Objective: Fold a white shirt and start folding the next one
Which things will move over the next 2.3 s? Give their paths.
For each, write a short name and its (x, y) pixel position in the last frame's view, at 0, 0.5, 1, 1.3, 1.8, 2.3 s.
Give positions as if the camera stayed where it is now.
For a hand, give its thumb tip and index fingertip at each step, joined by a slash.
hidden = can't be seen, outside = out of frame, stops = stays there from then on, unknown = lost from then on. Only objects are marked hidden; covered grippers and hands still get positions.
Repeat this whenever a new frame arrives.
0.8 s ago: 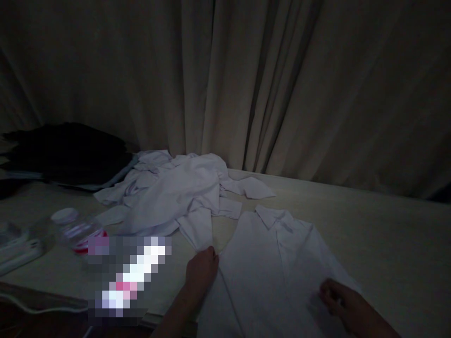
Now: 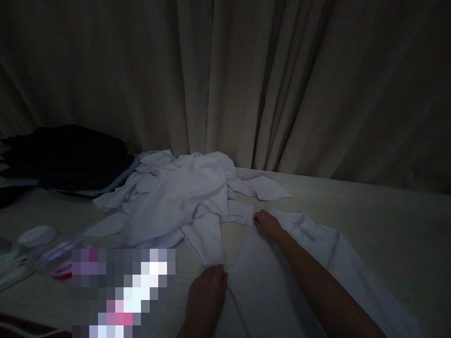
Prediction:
white collared button-up shirt: (303, 286) (312, 289) stops
left hand: (223, 273)/(225, 274) (247, 299)/(239, 269) (246, 309)/(239, 271) (247, 309)/(239, 272) (247, 313)/(239, 274) (246, 313)/(237, 274)
right hand: (256, 220)/(255, 221) (249, 232)/(247, 230) (257, 224)/(260, 213) (256, 217)/(256, 221) (250, 219)/(250, 218) (250, 217)/(250, 218)

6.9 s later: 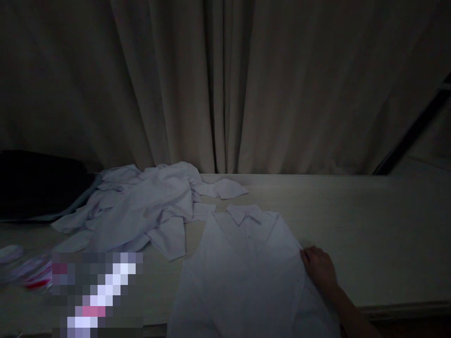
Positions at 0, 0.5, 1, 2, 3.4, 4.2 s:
white collared button-up shirt: (250, 282) (252, 262) (248, 246) stops
right hand: (302, 252)/(305, 256) (290, 221)/(293, 223) (276, 213)/(278, 214) (272, 210)/(273, 207) (258, 205)/(257, 205) (260, 202)/(259, 204)

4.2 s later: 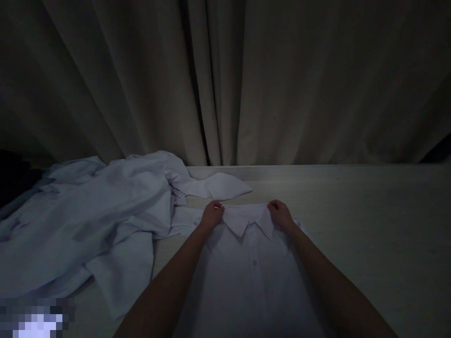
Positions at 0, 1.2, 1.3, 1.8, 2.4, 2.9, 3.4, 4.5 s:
white collared button-up shirt: (254, 280) (256, 282) (257, 283) (255, 296) (248, 319) (264, 280) (267, 282) (258, 287)
left hand: (223, 208)/(224, 208) (224, 207)/(226, 209) (224, 207)/(226, 210) (218, 247)/(219, 231) (150, 321)/(164, 302) (218, 235)/(220, 224) (227, 239)/(225, 221) (240, 239)/(236, 221)
right hand: (269, 205)/(268, 207) (272, 208)/(269, 209) (271, 208)/(269, 210) (266, 229)/(264, 219) (293, 286)/(287, 270) (226, 214)/(229, 214) (229, 210)/(232, 211) (267, 228)/(266, 218)

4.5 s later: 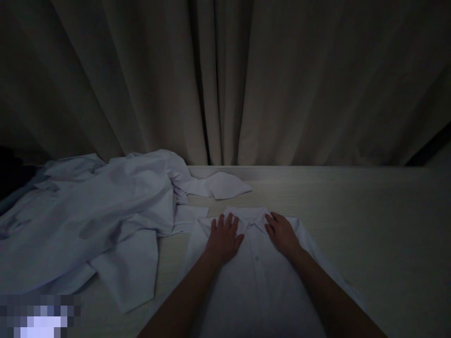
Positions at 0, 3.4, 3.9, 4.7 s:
white collared button-up shirt: (259, 282) outside outside outside

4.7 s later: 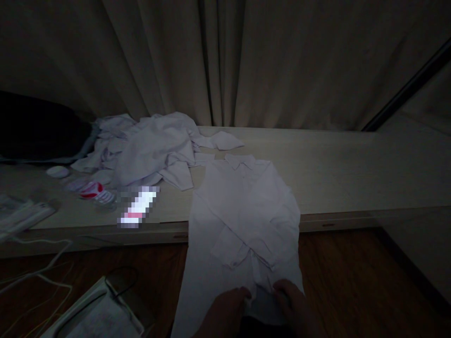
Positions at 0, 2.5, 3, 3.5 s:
white collared button-up shirt: (243, 242) (243, 234) (245, 225) (247, 214)
right hand: (277, 292)/(273, 291) (299, 270)/(298, 262) unknown

